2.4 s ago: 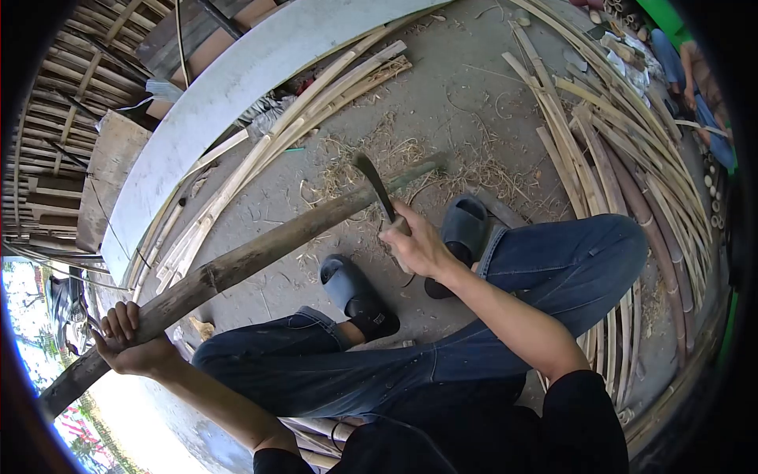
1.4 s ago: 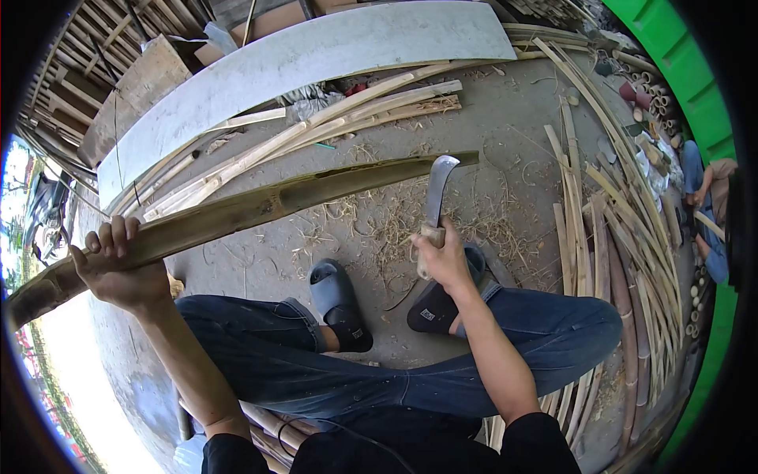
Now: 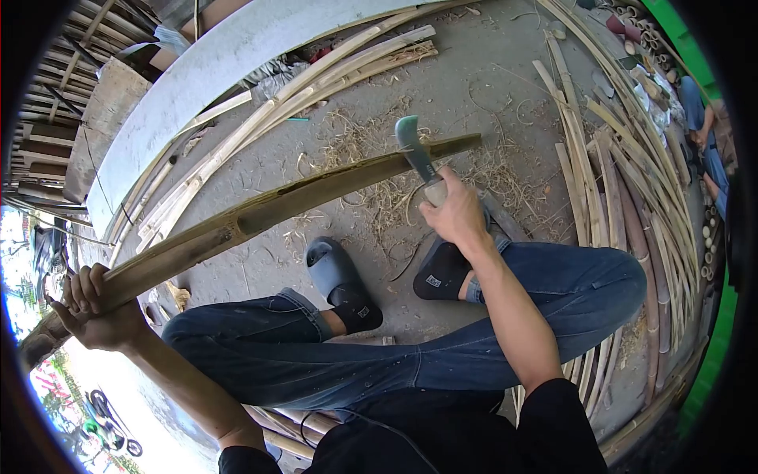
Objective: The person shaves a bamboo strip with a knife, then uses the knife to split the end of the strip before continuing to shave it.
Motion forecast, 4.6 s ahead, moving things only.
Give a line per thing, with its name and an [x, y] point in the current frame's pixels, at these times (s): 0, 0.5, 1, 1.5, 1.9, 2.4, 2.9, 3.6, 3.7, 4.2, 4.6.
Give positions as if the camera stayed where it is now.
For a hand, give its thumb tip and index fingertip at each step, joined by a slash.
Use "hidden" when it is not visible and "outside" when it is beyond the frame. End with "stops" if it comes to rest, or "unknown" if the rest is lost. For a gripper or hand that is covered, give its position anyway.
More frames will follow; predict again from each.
long split bamboo strip: [249, 218] [239, 233] [241, 229] [233, 233] [231, 236] [226, 241] [222, 241] [195, 259] stops
curved-blade knife: [423, 166] [443, 167] [322, 222] [363, 199] [401, 185] [361, 207] [313, 218] [246, 267] [257, 248] [349, 204] [316, 203]
left hand: [56, 301]/[74, 309] [59, 325]/[74, 321] [65, 325]/[79, 311] [69, 324]/[80, 304] [69, 327]/[80, 306] [69, 331]/[81, 310] [65, 330]/[78, 310] [61, 352]/[67, 320] [63, 344]/[71, 316] [67, 354]/[75, 322] [69, 350]/[77, 320]
right hand: [429, 203]/[447, 173] [433, 201]/[449, 178] [336, 275]/[345, 237] [372, 243]/[392, 205] [396, 223]/[413, 195] [364, 258]/[383, 216] [338, 268]/[349, 223] [287, 313]/[282, 270] [291, 295]/[292, 255] [354, 259]/[367, 217] [331, 258]/[342, 216]

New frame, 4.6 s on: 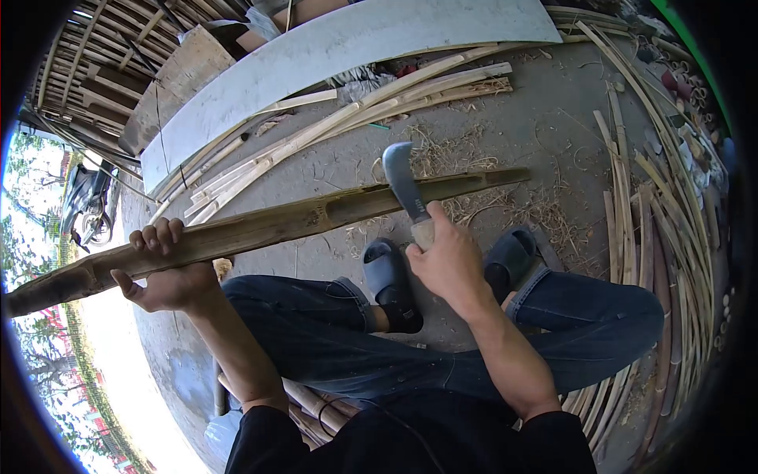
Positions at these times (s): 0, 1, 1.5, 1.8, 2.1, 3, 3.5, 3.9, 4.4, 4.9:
long split bamboo strip: [294, 219] [332, 205] [318, 220] [306, 233] [306, 234] [303, 236] [289, 232] [286, 233] [284, 233] [298, 233]
curved-blade knife: [410, 199] [501, 184] [478, 199] [493, 204] [479, 207] [423, 220] [405, 237] [403, 221] [405, 224] [317, 256]
left hand: [116, 272]/[139, 246] [116, 250]/[134, 238] [92, 257]/[109, 271] [99, 276]/[112, 290] [114, 273]/[123, 283] [122, 275]/[131, 285] [120, 260]/[129, 271] [119, 263]/[128, 273] [115, 268]/[124, 277] [112, 272]/[122, 281]
right hand: [413, 248]/[429, 215] [498, 219]/[514, 194] [481, 233]/[495, 207] [492, 231]/[504, 211] [480, 237]/[492, 214] [435, 257]/[443, 224] [417, 276]/[426, 247] [408, 264]/[421, 235] [401, 264]/[422, 239] [348, 295]/[355, 257]

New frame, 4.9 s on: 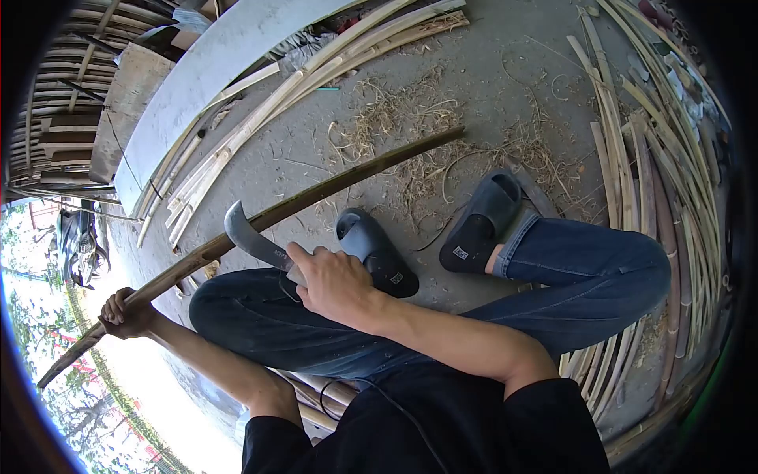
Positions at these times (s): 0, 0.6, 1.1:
long split bamboo strip: [258, 223] [243, 233] [243, 189]
curved-blade knife: [267, 251] [293, 226] [426, 180]
left hand: [99, 316]/[109, 321] [107, 312]/[114, 314] [111, 293]/[120, 296]
right hand: [307, 285]/[306, 243] [323, 264]/[325, 224] [438, 209]/[442, 187]

